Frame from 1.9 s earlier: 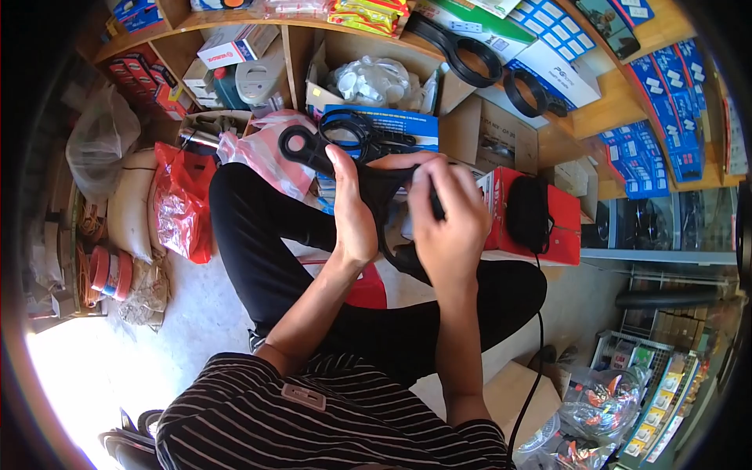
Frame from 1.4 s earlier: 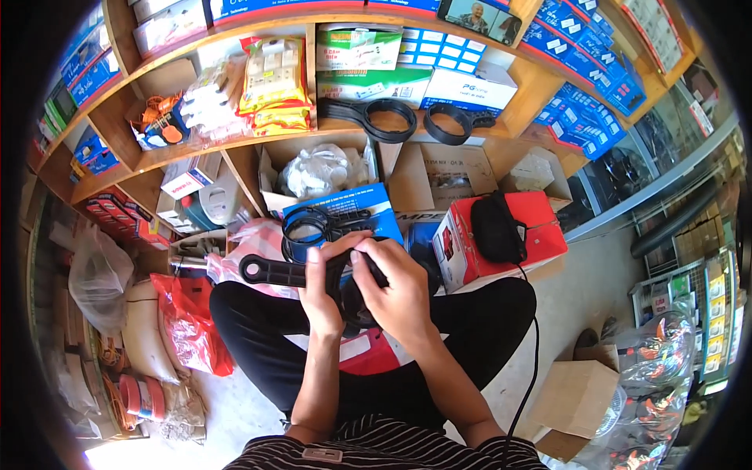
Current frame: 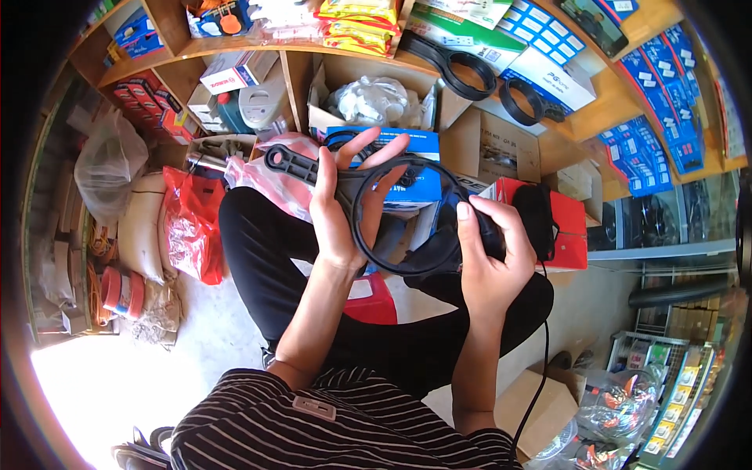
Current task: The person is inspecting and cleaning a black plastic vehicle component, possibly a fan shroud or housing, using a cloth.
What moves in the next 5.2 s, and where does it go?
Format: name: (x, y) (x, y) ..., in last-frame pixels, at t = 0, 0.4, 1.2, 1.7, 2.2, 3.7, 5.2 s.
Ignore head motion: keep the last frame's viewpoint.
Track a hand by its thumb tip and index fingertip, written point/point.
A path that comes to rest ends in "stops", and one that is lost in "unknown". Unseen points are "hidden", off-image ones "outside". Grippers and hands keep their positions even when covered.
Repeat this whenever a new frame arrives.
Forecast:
black plastic ring wrench: (348, 188) (359, 192) (364, 205) (365, 207) (366, 210) (366, 203) (386, 207)
black cloth: (461, 244) (422, 234) (399, 235) (413, 228) (423, 239) (429, 244) (412, 245)
left hand: (317, 151)/(373, 131) (314, 161)/(388, 137) (316, 171)/(385, 148) (312, 172)/(386, 150) (309, 176)/(385, 148) (315, 169)/(379, 136) (393, 173)/(402, 182)
right hand: (464, 207)/(477, 200) (403, 211)/(412, 196) (387, 209)/(392, 199) (404, 200)/(414, 190) (412, 209)/(424, 199) (420, 209)/(422, 201) (407, 204)/(416, 185)

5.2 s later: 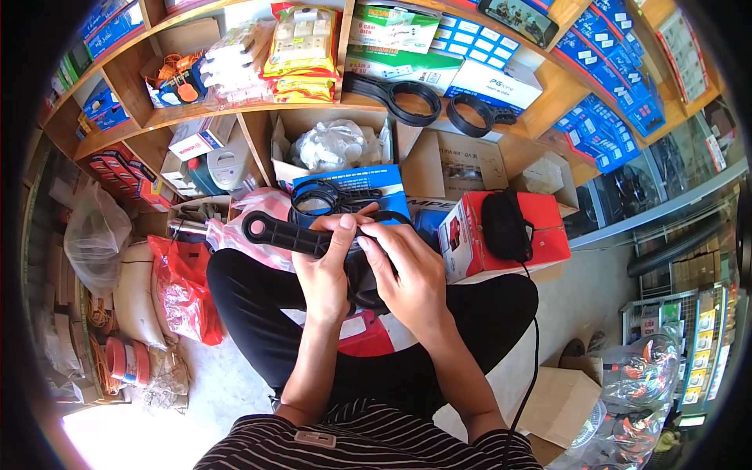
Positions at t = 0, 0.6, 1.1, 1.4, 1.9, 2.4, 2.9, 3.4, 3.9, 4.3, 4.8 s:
black plastic ring wrench: (348, 250) (315, 240) (329, 246) (334, 249) (330, 259) (329, 258) (312, 261) (322, 255) (299, 256) stops
black cloth: (376, 280) (387, 271) (383, 276) (378, 275) (381, 263) (378, 262) (397, 262) (394, 266) (404, 270) (403, 290) (402, 297)
left hand: (347, 219)/(358, 225) (281, 213)/(320, 206) (274, 230)/(336, 190) (280, 234)/(337, 190) (271, 249)/(319, 195) (265, 254)/(314, 196) (250, 260)/(289, 197) (253, 251)/(306, 199) (232, 252)/(292, 208) (227, 238)/(282, 200) (237, 239)/(298, 209)
right hand: (365, 244)/(369, 226) (383, 241)/(387, 230) (362, 252)/(366, 239) (370, 235)/(371, 222) (377, 219)/(381, 208) (377, 223)/(380, 207) (399, 215)/(401, 204) (402, 216)/(404, 203) (414, 239)/(415, 229) (411, 249)/(418, 239) (413, 252)/(414, 245)

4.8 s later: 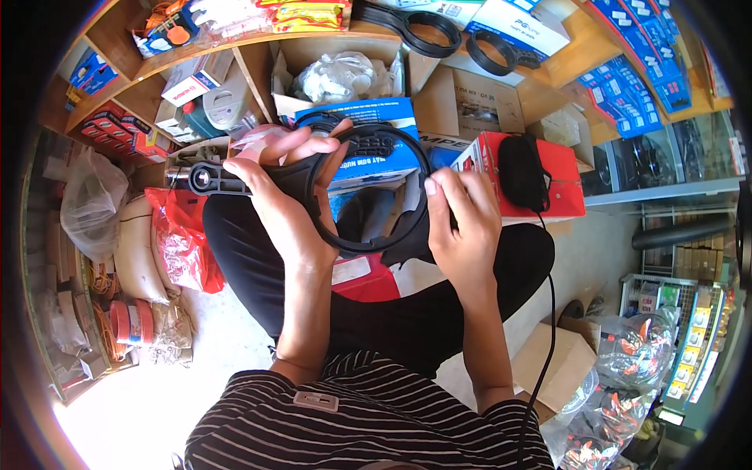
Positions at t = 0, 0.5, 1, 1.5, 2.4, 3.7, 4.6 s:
black plastic ring wrench: (296, 182) (310, 181) (292, 178) (288, 181) (298, 187) (404, 187) (443, 149)
black cloth: (417, 239) (429, 239) (384, 251) (372, 250) (381, 266) hidden (482, 255)
left hand: (224, 172)/(298, 133) (237, 169)/(307, 145) (225, 178)/(285, 138) (216, 187)/(274, 143) (228, 211)/(282, 154) (379, 162)/(409, 165) (389, 103)/(464, 105)
right hand: (432, 187)/(434, 179) (440, 189)/(444, 184) (401, 221)/(407, 216) (380, 222)/(386, 216) (382, 231)/(389, 226) (411, 217)/(419, 206) (528, 220)/(513, 210)

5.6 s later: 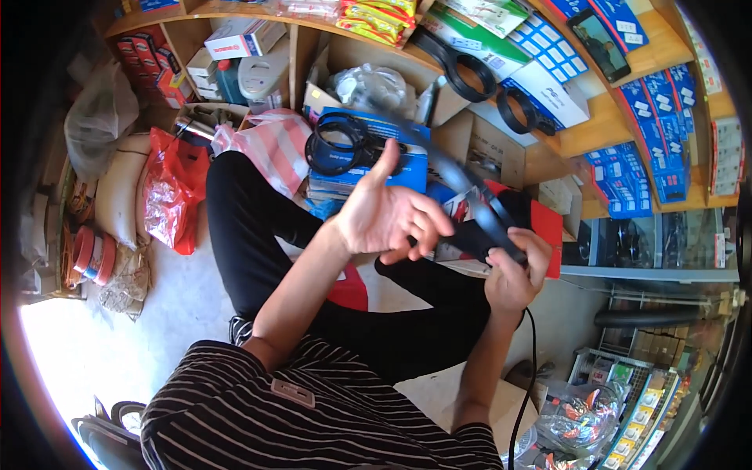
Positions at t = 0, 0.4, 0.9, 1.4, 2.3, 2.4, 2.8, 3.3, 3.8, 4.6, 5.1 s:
black plastic ring wrench: (441, 162) (411, 200) (407, 190) (420, 187) (423, 186) (414, 190) (411, 190) (403, 185) (404, 181) (407, 187) (403, 197)
black cloth: (479, 237) (490, 257) (461, 238) (461, 251) (446, 220) (440, 227) (446, 227) (432, 240) (436, 241) (421, 238) (409, 240)
left hand: (382, 140)/(449, 227) (409, 178)/(457, 154) (360, 128)/(447, 139) (377, 135)/(448, 138) (405, 152)/(458, 176) (427, 176)/(447, 187) (438, 187)/(437, 198) (431, 177)/(439, 185) (355, 124)/(436, 148) (384, 137)/(443, 158) (398, 143)/(444, 168)
right hand: (493, 250)/(495, 254) (524, 241)/(528, 240) (540, 218)/(546, 207) (522, 216)/(529, 210) (433, 206)/(450, 186) (431, 211)/(449, 193) (446, 210)/(460, 194) (441, 214)/(451, 194) (456, 209)/(466, 201) (434, 208)/(427, 190) (422, 222)/(416, 204)

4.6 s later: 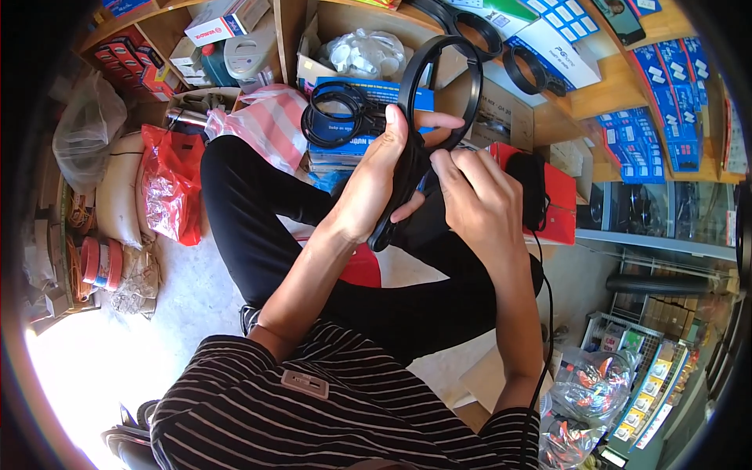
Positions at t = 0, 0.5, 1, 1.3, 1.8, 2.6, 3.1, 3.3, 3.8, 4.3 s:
black plastic ring wrench: (414, 159) (410, 170) (414, 161) (404, 156) (393, 164) (413, 159) (418, 162) (421, 163) (411, 154) (413, 162)
black cloth: (432, 214) (419, 216) (429, 212) (450, 229) (452, 225) (459, 208) (461, 192) (458, 192) (439, 195) (436, 199)
left hand: (383, 105)/(452, 123) (400, 110)/(454, 135) (401, 112)/(446, 124) (340, 105)/(434, 92) (313, 109)/(426, 83) (353, 102)/(455, 113) (366, 102)/(455, 120) (368, 104)/(456, 122) (363, 105)/(447, 120) (366, 119)/(444, 124)
right hand: (445, 179)/(436, 160) (432, 195)/(424, 176) (416, 185)/(417, 176) (468, 194)/(461, 190) (474, 181)/(470, 175) (458, 185)/(469, 170) (462, 186)/(463, 156) (459, 182)/(461, 155) (439, 193)/(435, 163) (435, 195)/(437, 169)

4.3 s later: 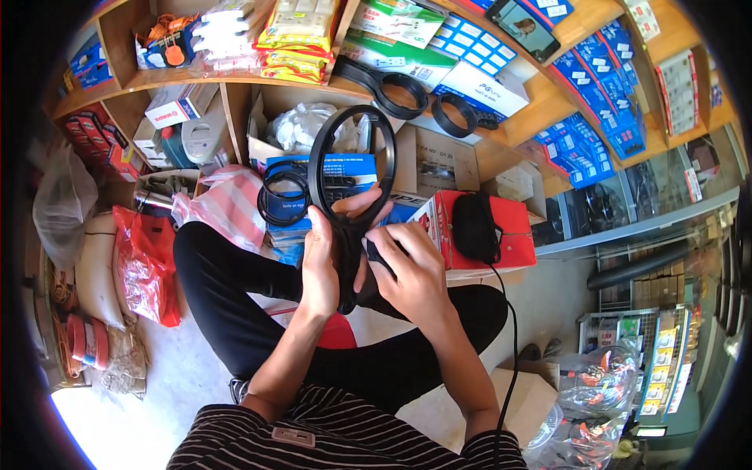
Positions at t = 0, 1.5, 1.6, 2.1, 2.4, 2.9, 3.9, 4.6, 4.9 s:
black cloth: (376, 261) (385, 251) (363, 269) (397, 253) (398, 279) (384, 292) (395, 282) (404, 279) (407, 271)
left hand: (302, 207)/(371, 194) (303, 208)/(372, 196) (296, 206)/(362, 187) (307, 204)/(368, 182) (298, 201)/(358, 169) (288, 200)/(347, 164) (294, 202)/(362, 181) (306, 200)/(371, 189) (303, 197)/(370, 192)
right hand: (376, 257)/(370, 236) (379, 236)/(377, 221) (366, 256)/(362, 241) (387, 238)/(390, 223) (422, 230)/(413, 224) (435, 244)/(416, 234) (383, 260)/(394, 250) (395, 259)/(404, 249) (400, 243)/(407, 237)

